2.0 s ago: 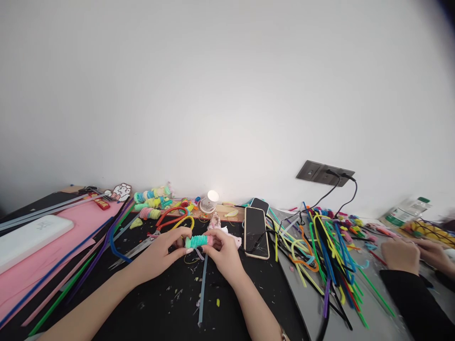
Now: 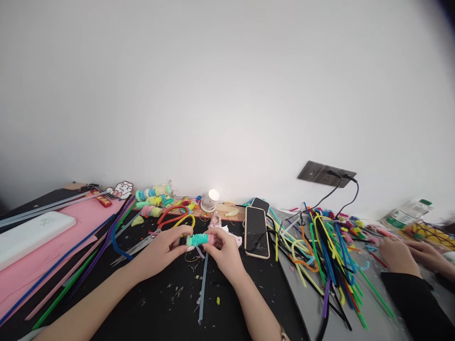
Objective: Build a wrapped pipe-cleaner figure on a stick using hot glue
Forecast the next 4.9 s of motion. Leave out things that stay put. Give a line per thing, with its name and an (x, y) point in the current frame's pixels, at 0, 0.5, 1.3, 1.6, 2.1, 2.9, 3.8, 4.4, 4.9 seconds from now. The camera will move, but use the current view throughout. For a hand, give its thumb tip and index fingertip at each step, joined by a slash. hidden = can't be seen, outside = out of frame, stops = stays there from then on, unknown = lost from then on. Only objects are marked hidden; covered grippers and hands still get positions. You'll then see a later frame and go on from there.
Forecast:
turquoise and pink pipe-cleaner figure: (200, 240) (200, 239) (197, 232) (200, 241) (201, 243) (202, 247) (203, 247) (203, 246) (191, 220)
left hand: (190, 244)/(193, 239) (191, 244)/(192, 239) (186, 236)/(189, 230) (187, 242)/(194, 241) unknown
right hand: (203, 246)/(203, 237) (202, 245)/(203, 236) (217, 230)/(217, 230) (216, 230)/(213, 234) (228, 224)/(227, 236) (206, 237)/(210, 243) (204, 237)/(201, 244) (228, 222)/(227, 231) (223, 225)/(220, 235)

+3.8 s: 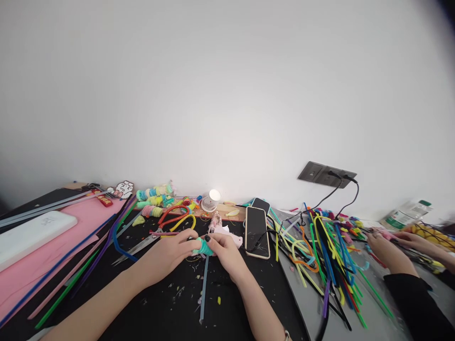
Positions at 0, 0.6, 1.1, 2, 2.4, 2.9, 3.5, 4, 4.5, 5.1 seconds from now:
turquoise and pink pipe-cleaner figure: (204, 247) (205, 246) (192, 220) (198, 227) (187, 215) (188, 215) (188, 216) (188, 216) (194, 220) (204, 238)
left hand: (189, 246)/(199, 250) (189, 245)/(200, 247) (187, 225)/(182, 220) (194, 230)/(188, 226) (185, 217)/(176, 218) (186, 218)/(177, 218) (186, 218)/(177, 218) (186, 218)/(177, 219) (189, 226)/(183, 224) (195, 242)/(195, 233)
right hand: (205, 237)/(202, 244) (229, 223)/(228, 231) (224, 225)/(221, 235) (208, 238)/(210, 246) (227, 223)/(218, 231) (213, 234)/(217, 241) (208, 242)/(211, 230) (219, 229)/(220, 238) (214, 230)/(213, 228) (203, 240)/(206, 235)

